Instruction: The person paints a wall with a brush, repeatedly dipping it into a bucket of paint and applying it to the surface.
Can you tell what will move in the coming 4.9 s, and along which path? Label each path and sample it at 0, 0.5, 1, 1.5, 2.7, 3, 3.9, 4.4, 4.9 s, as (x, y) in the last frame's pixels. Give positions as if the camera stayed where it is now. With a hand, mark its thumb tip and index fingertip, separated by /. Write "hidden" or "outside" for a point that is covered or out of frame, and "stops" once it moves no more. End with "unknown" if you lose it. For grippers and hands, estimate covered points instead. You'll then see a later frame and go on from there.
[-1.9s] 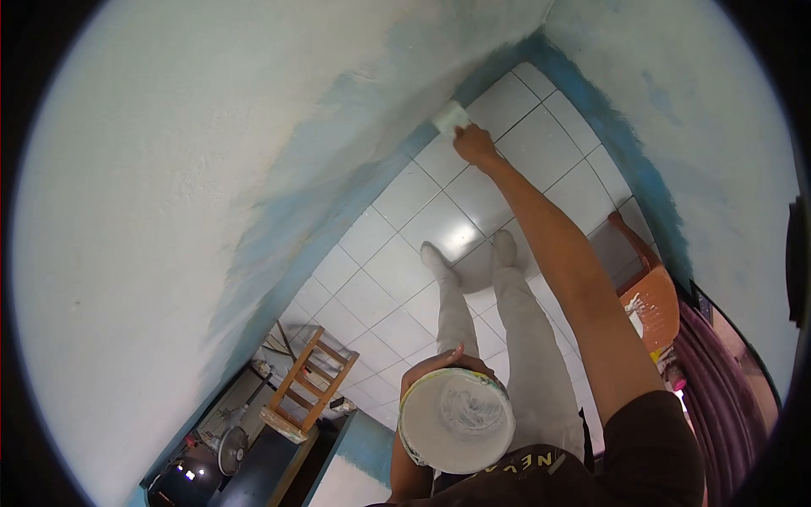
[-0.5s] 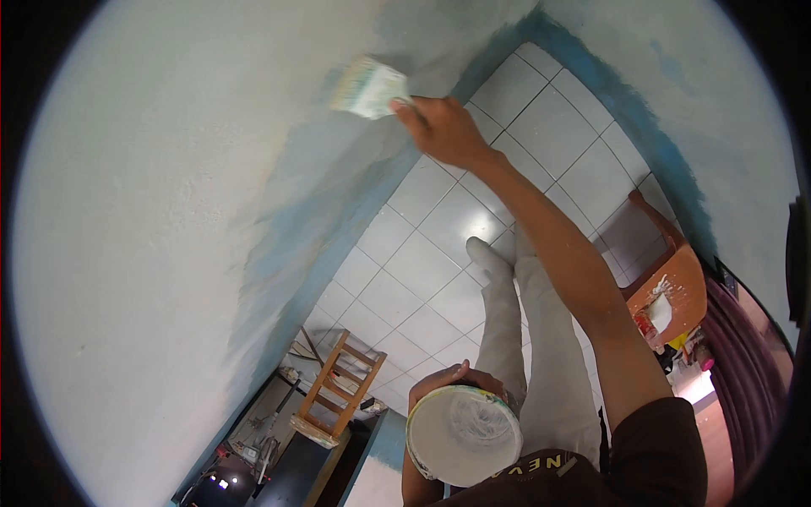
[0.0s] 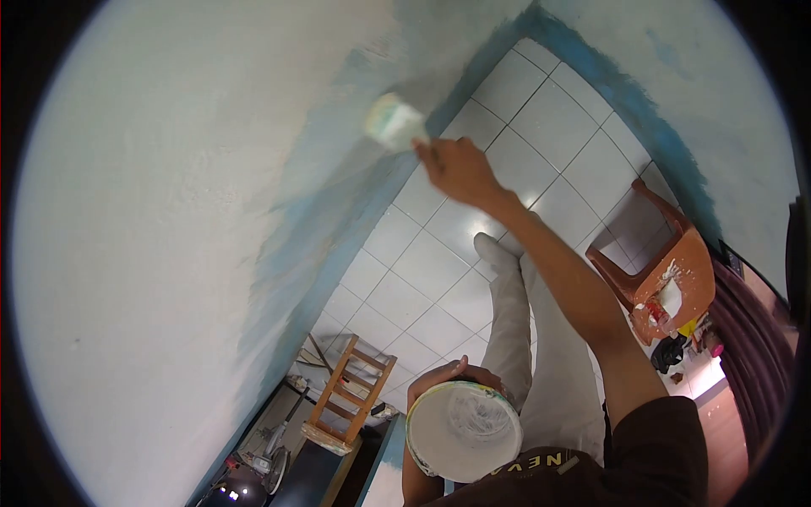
wide paint brush: (400, 124) (408, 124) (468, 195) outside outside outside outside outside outside
white paint bucket: hidden (454, 424) (447, 476) outside (678, 451) (687, 438) (682, 464) (677, 483) (664, 466)
right hand: (422, 146)/(436, 166) (421, 134)/(428, 141) (482, 218)/(494, 239) outside unknown

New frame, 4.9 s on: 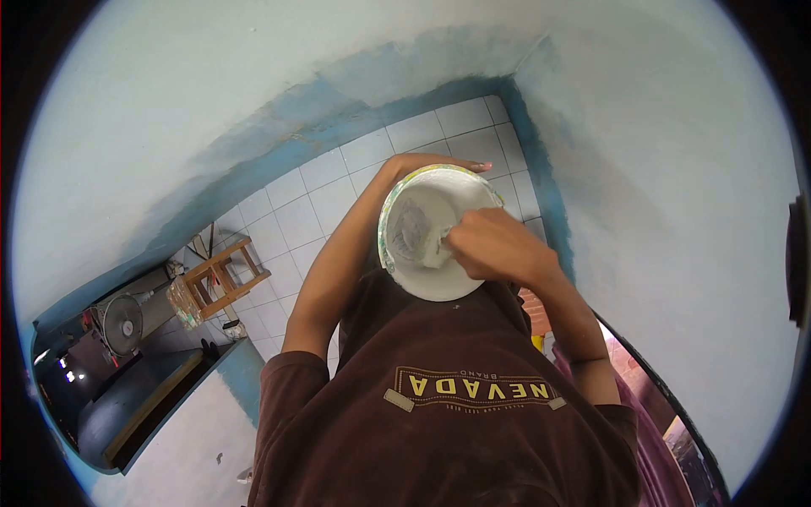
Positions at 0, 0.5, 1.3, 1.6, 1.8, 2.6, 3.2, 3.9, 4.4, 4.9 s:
wide paint brush: (437, 242) (422, 223) (431, 114) (418, 69) (408, 50) (405, 47) (419, 74) (421, 83) (416, 81) (404, 53)
white paint bucket: (440, 233) (440, 234) (335, 207) (333, 212) (327, 240) (331, 217) (346, 202) (350, 206) (358, 199) (356, 202)
left hand: (493, 169)/(485, 186) (483, 171)/(486, 178) (375, 173)/(376, 189) (353, 184)/(363, 215) (358, 209)/(364, 227) (358, 197)/(364, 208) (357, 175)/(368, 195) (365, 185)/(373, 200) (376, 182)/(383, 194) (379, 180)/(384, 198)
right hand: (468, 248)/(464, 246) (458, 250)/(454, 250) (442, 129)/(439, 137) (418, 78)/(421, 90) (409, 60)/(410, 75) (408, 60)/(410, 75) (419, 80)/(421, 95) (421, 88)/(423, 100) (419, 87)/(418, 95) (408, 64)/(410, 82)

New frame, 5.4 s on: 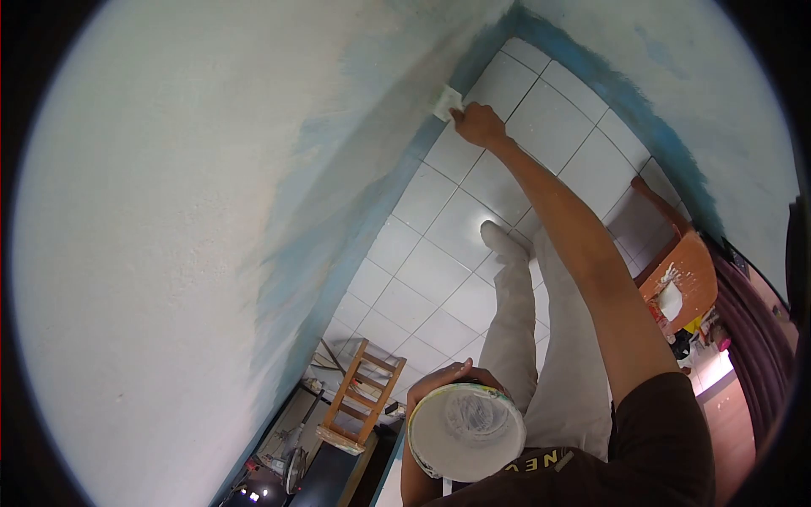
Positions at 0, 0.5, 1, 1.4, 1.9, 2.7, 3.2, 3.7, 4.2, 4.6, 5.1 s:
wide paint brush: (447, 104) (421, 87) (383, 78) (436, 88) (337, 91) (356, 89) (451, 99) (388, 72) (377, 75) (460, 91) (321, 54)
white paint bucket: (466, 432) (476, 425) (482, 423) (489, 418) (486, 417) (493, 418) (503, 406) (505, 405) (506, 408) (508, 410) (513, 409)
left hand: (473, 357)/(499, 392) (499, 356)/(518, 381) (484, 357)/(514, 372) (488, 350)/(518, 377) (494, 342)/(524, 375) (500, 342)/(531, 376) (498, 342)/(526, 357) (511, 342)/(536, 365) (518, 335)/(540, 362) (513, 332)/(537, 357) (514, 319)/(543, 355)
right hand: (445, 106)/(465, 121) (431, 97)/(450, 117) (399, 97)/(432, 120) (441, 95)/(454, 106) (367, 107)/(397, 121) (387, 104)/(423, 130) (447, 98)/(462, 109) (407, 86)/(422, 103) (399, 92)/(424, 119) (454, 88)/(469, 105) (372, 64)/(403, 95)

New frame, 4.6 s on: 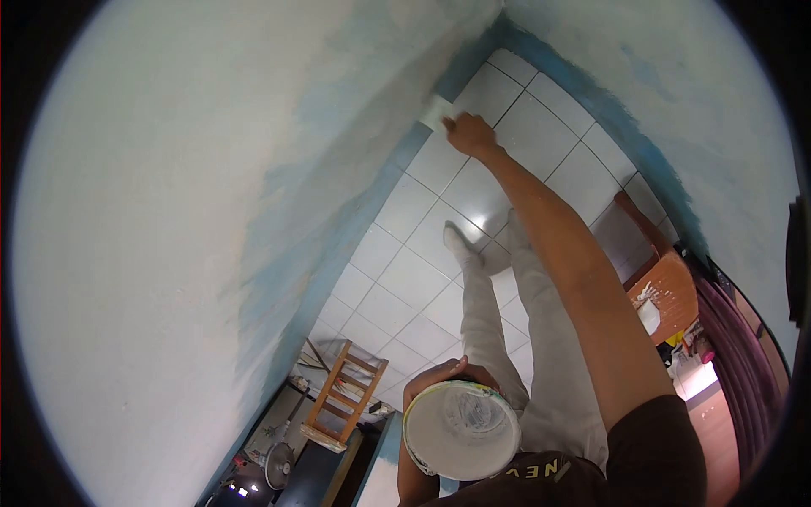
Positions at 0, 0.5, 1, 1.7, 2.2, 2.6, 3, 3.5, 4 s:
wide paint brush: (438, 114) (281, 119) (377, 88) (465, 177) outside outside outside outside outside
white paint bucket: (461, 430) (464, 430) (467, 439) (435, 506) outside outside outside outside (434, 504)
left hand: (469, 362)/(491, 384) (469, 352)/(495, 385) (483, 362)/(501, 391) (441, 446)/(462, 459) outside outside outside outside outside
right hand: (432, 112)/(447, 127) (328, 132)/(363, 152) (387, 105)/(408, 131) (477, 194)/(494, 210) outside outside outside outside outside

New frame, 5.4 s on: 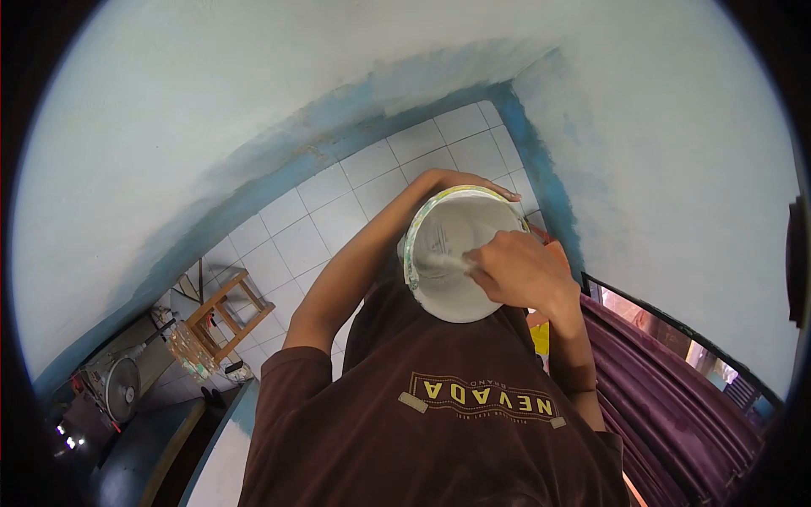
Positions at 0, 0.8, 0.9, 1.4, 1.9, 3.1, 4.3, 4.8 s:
wide paint brush: (446, 264) (452, 246) (447, 240) (454, 242) (496, 227) (589, 209) (587, 208) (614, 201)
white paint bucket: (464, 253) (464, 253) (466, 253) (472, 249) (503, 234) (586, 215) (583, 202) (585, 202)
left hand: (498, 204)/(518, 203) (490, 197)/(506, 199) (493, 199)/(510, 200) (509, 201)/(523, 203) (550, 186)/(546, 197) (620, 172)/(601, 181) (612, 155)/(599, 170) (603, 139)/(589, 154)
right hand: (476, 270)/(480, 265) (470, 253)/(489, 252) (465, 257)/(479, 254) (469, 253)/(483, 251) (520, 235)/(521, 234) (607, 225)/(602, 223) (605, 214)/(603, 216) (635, 207)/(626, 202)

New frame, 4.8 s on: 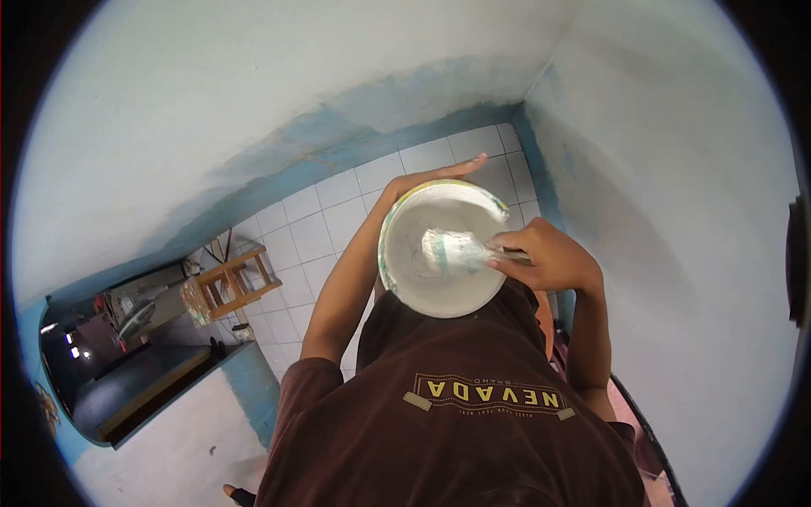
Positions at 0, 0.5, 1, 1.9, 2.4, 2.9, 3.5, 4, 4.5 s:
wide paint brush: (459, 252) (373, 235) (404, 173) (474, 113) (462, 78) (469, 113) (461, 90) (460, 82) (463, 106)
white paint bucket: (445, 248) (353, 238) (363, 211) (428, 187) (426, 185) (413, 192) stops
left hand: (479, 170)/(480, 190) (335, 193)/(347, 194) (324, 196)/(332, 198) (414, 188)/(413, 185) (412, 190)/(409, 186) (401, 199)/(397, 194) stops
right hand: (495, 266)/(493, 257) (403, 250)/(399, 236) (420, 198)/(414, 202) (477, 121)/(476, 129) (466, 89)/(466, 98) (468, 115)/(471, 124) (462, 99)/(462, 107) (462, 92)/(463, 107) (463, 111)/(465, 123)

